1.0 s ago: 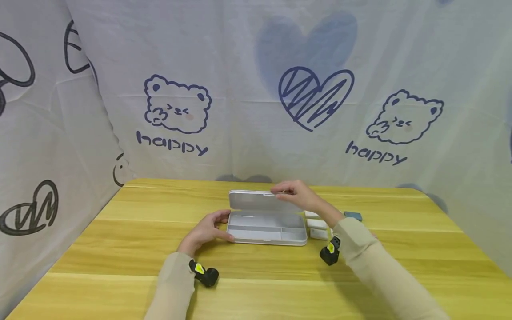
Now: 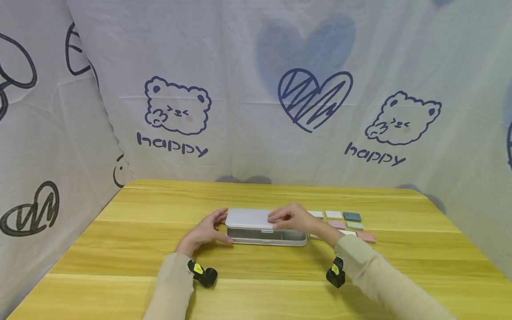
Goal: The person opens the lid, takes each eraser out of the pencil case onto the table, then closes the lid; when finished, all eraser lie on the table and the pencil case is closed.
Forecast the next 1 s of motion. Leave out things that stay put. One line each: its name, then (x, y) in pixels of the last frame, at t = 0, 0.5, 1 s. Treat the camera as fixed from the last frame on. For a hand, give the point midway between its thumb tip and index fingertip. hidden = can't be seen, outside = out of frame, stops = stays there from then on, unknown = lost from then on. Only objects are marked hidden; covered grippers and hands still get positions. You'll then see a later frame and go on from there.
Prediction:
right hand: (268, 220) (266, 229) (267, 231)

